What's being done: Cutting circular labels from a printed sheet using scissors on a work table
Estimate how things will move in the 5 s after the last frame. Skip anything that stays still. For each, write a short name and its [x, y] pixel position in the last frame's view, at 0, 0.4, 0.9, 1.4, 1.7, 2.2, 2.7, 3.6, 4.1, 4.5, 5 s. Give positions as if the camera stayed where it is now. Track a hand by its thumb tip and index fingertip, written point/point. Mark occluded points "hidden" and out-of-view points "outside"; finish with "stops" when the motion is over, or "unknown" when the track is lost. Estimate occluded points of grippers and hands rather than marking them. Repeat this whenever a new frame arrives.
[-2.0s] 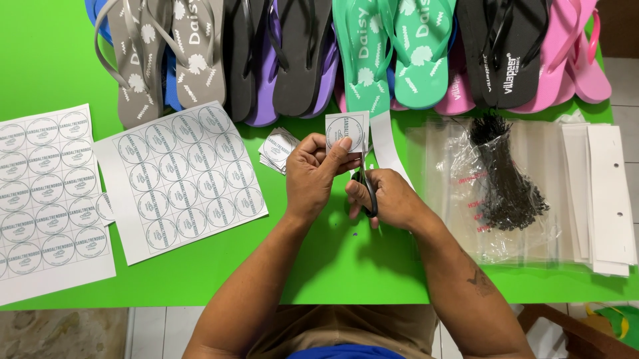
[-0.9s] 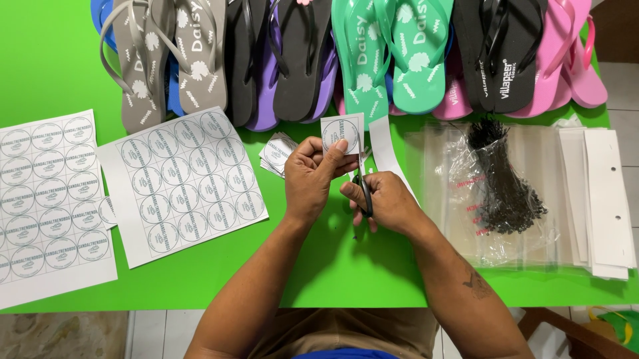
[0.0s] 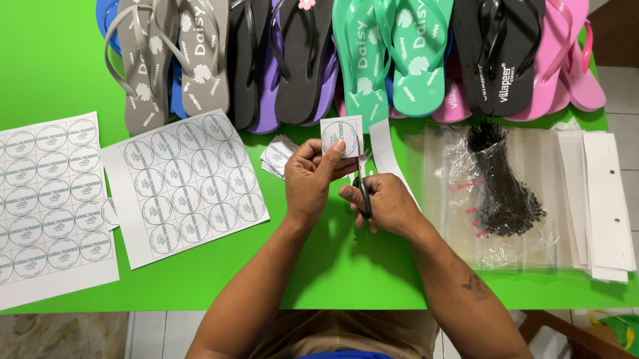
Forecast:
small square paper label with round logo: [341, 137] [336, 143] [340, 147] [340, 147] [339, 147] [338, 147] [339, 150] stops

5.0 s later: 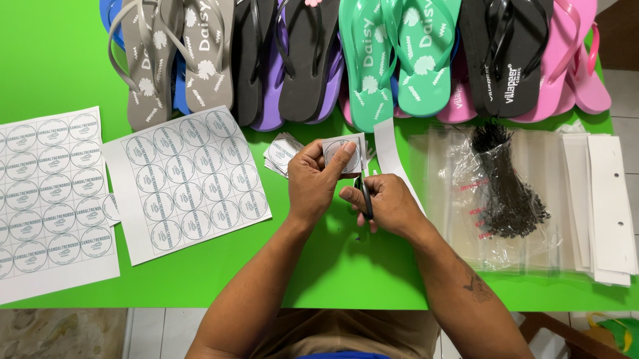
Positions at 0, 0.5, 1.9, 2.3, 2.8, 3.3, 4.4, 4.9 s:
black-handled scissors: [363, 182] [364, 181] [364, 181] [366, 181] [365, 180] [364, 181] [402, 162] [406, 161]
small square paper label with round logo: [343, 154] [344, 154] [345, 158] [347, 159] [346, 158] [346, 159] [353, 166] [351, 149]
left hand: [351, 146]/[347, 149] [350, 147]/[345, 150] [357, 147]/[351, 152] [359, 149]/[353, 153] [359, 148]/[353, 152] [358, 149]/[353, 152] [368, 178]/[353, 133] [356, 148]/[351, 154]
right hand: [338, 189]/[356, 209] [339, 188]/[356, 209] [340, 186]/[356, 207] [339, 185]/[356, 206] [339, 185]/[356, 207] [340, 186]/[357, 207] [368, 166]/[391, 146] [368, 161]/[381, 147]

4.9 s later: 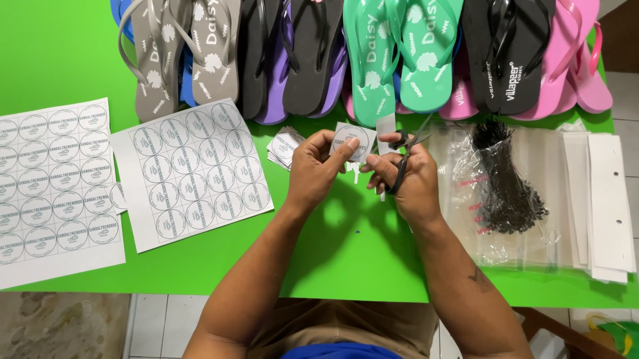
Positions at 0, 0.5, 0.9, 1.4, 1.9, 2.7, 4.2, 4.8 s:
black-handled scissors: [406, 156] [360, 180] stops
small square paper label with round logo: [352, 143] [340, 134] [344, 137] [345, 138] [345, 139] [343, 139] [340, 135] [335, 137]
left hand: [357, 142]/[352, 147] [338, 133]/[337, 144] [343, 136]/[340, 148] [345, 136]/[342, 147] [346, 136]/[342, 148] [344, 135]/[340, 147] [345, 130]/[340, 144] [346, 130]/[343, 137]
right hand: [369, 155]/[382, 141] [343, 182]/[348, 200] [341, 184]/[350, 201] [341, 183]/[350, 201] [342, 183]/[350, 201] [337, 181]/[349, 205] stops

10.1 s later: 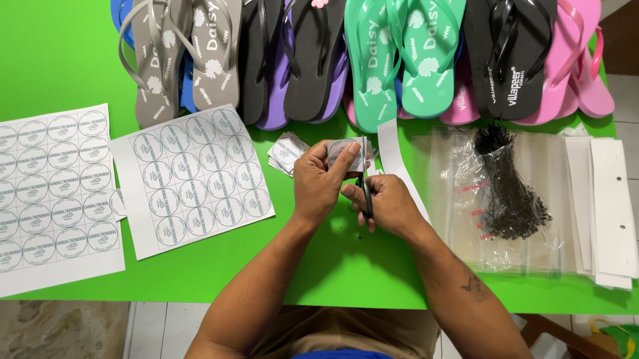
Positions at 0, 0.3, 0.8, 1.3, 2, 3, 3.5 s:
black-handled scissors: [364, 181] [364, 179] [364, 177] [383, 166] [373, 178] stops
small square paper label with round logo: [345, 155] [344, 155] [343, 155] [290, 133] [288, 145] [293, 151] [288, 153]
left hand: [358, 144]/[355, 150] [356, 144]/[354, 149] [352, 145]/[349, 149] [297, 121]/[297, 122] [287, 137]/[280, 139] [310, 159]/[274, 136] [209, 133]/[204, 94]
right hand: [340, 186]/[356, 209] [341, 185]/[357, 209] [344, 176]/[355, 208] [397, 150]/[354, 187] [366, 173]/[349, 191] [359, 181]/[346, 193] [359, 182]/[344, 193]

